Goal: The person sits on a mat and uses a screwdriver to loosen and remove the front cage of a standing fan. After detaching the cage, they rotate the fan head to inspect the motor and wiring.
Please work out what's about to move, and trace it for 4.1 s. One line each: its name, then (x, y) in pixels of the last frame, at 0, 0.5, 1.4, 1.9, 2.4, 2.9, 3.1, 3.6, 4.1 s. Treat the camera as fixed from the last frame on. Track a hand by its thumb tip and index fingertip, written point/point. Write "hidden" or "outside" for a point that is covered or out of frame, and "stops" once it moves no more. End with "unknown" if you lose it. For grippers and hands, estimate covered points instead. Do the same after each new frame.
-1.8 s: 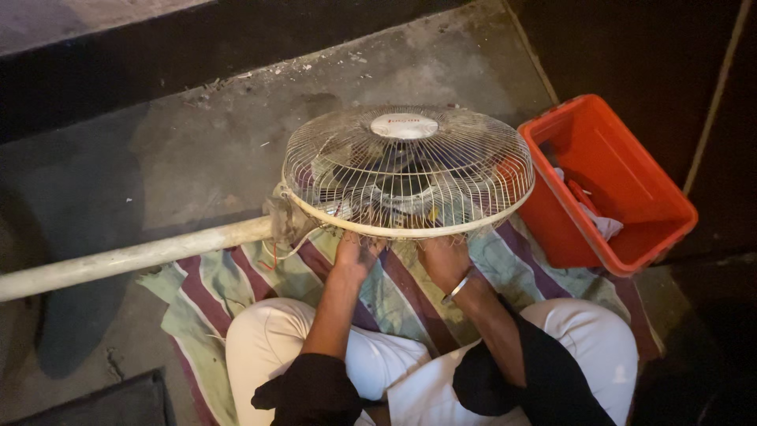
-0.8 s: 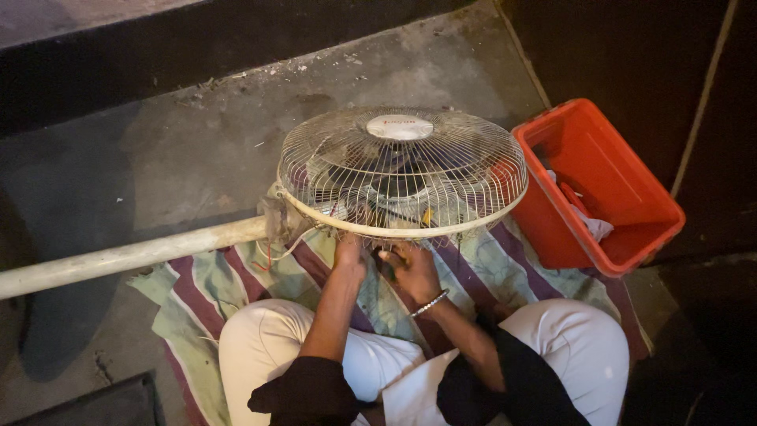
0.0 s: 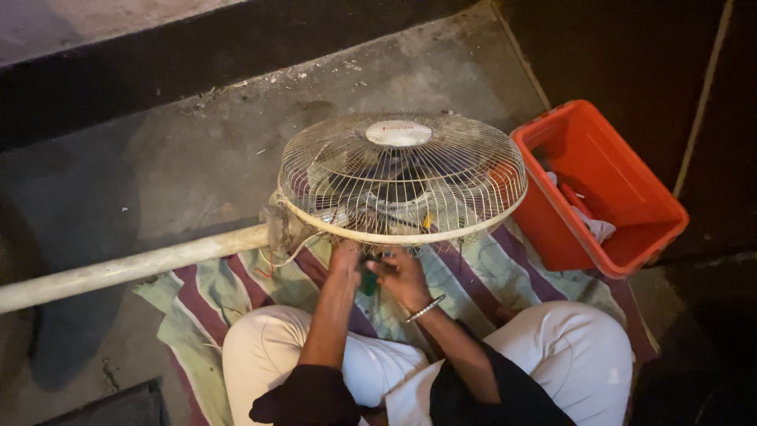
right hand: (370, 265)/(375, 252) (421, 249)/(418, 246) (417, 254)/(417, 246) (416, 252)/(410, 234) (413, 254)/(411, 241) (405, 250)/(402, 246) (414, 253)/(418, 252) (393, 259)/(397, 250) (398, 252)/(398, 245)

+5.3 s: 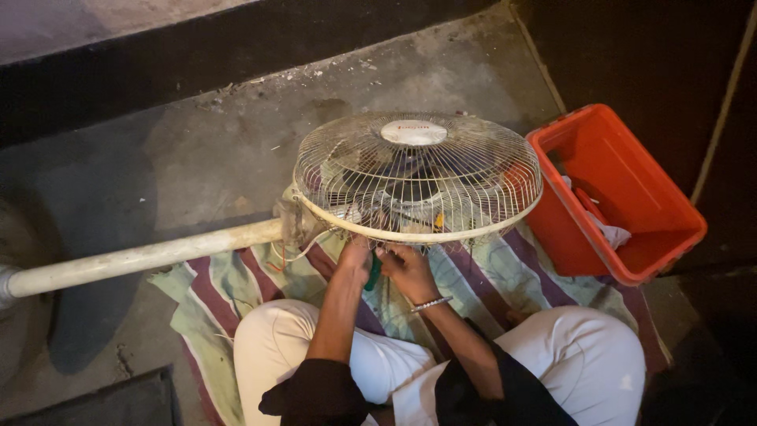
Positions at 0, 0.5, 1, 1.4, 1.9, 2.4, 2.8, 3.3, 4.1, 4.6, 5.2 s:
green-handled screwdriver: (374, 267) (375, 267) (370, 261) (375, 271) hidden hidden hidden hidden (371, 262) (394, 281) (373, 276)
right hand: (380, 254)/(380, 250) (384, 246)/(385, 242) (380, 250)/(378, 244) (381, 255)/(381, 249) (422, 244)/(423, 240) (412, 248)/(416, 244) (404, 252)/(406, 243) (406, 255)/(402, 248) (383, 243)/(377, 248) (389, 259)/(389, 256) (380, 255)/(378, 256)

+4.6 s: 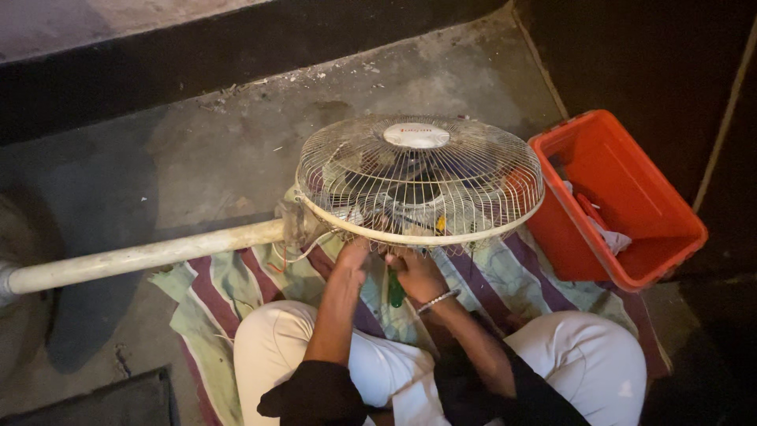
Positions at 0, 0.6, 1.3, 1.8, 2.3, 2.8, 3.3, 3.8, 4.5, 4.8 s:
green-handled screwdriver: (394, 282) (373, 277) (371, 265) (373, 266) (371, 267) hidden hidden hidden hidden hidden
right hand: (389, 259)/(390, 257) (381, 255)/(378, 256) (384, 251)/(385, 247) (396, 252)/(396, 240) (383, 255)/(389, 246) (397, 257)/(401, 247) (416, 253)/(414, 249) (421, 250)/(418, 244) (419, 246)/(416, 239) (416, 247)/(414, 240)

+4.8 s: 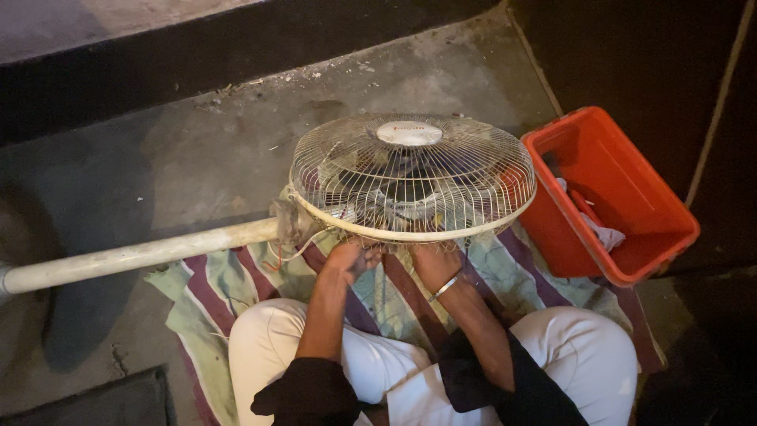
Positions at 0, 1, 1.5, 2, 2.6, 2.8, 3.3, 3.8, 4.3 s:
left hand: (374, 236)/(378, 234) (368, 227)/(375, 228) (370, 222)/(376, 223) (367, 224)/(374, 226) stops
right hand: (413, 246)/(410, 239) (412, 248)/(413, 246) (413, 247)/(413, 245) (406, 253)/(409, 242) (409, 248)/(409, 242) (408, 247)/(407, 241) (404, 247)/(408, 243) (404, 246)/(408, 245) (398, 252)/(400, 244)

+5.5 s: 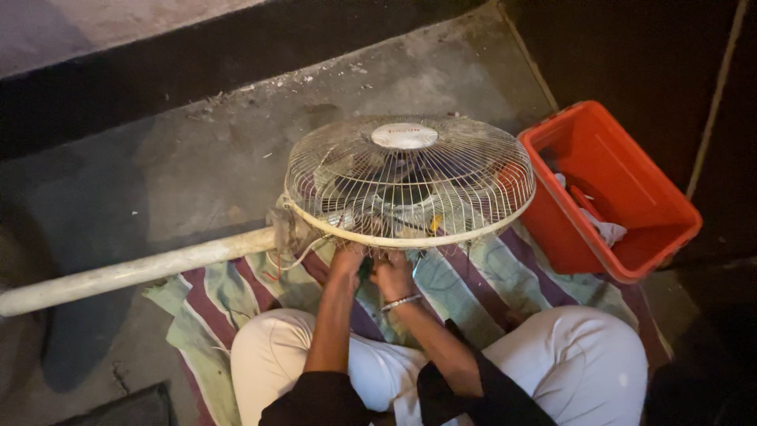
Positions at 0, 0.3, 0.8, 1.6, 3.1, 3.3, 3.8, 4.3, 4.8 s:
green-handled screwdriver: (367, 264) (364, 263) (362, 266) hidden (366, 276) (410, 291) hidden hidden hidden
left hand: (366, 230)/(367, 228) (367, 230)/(361, 221) (362, 230)/(368, 231) (370, 239)/(363, 231) (370, 239)/(377, 243) (370, 237)/(379, 236) (369, 232)/(382, 230) (363, 233)/(374, 229) (364, 231)/(376, 231)
right hand: (378, 254)/(375, 247) (374, 249)/(369, 246) (373, 257)/(371, 246) (374, 260)/(371, 246) (378, 255)/(373, 255) (399, 269)/(395, 248) (412, 250)/(410, 244) stops

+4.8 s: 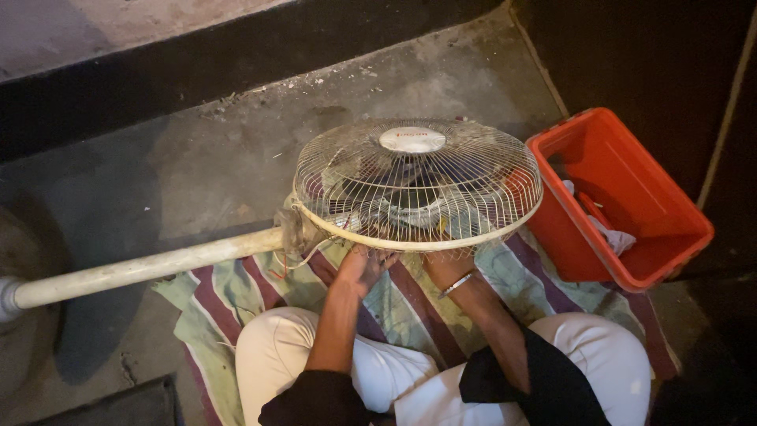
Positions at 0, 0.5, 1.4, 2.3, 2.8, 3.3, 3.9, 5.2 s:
right hand: (426, 250)/(423, 245) (423, 251)/(425, 249) (418, 251)/(420, 250) (414, 251)/(417, 248) (399, 255)/(401, 248) stops

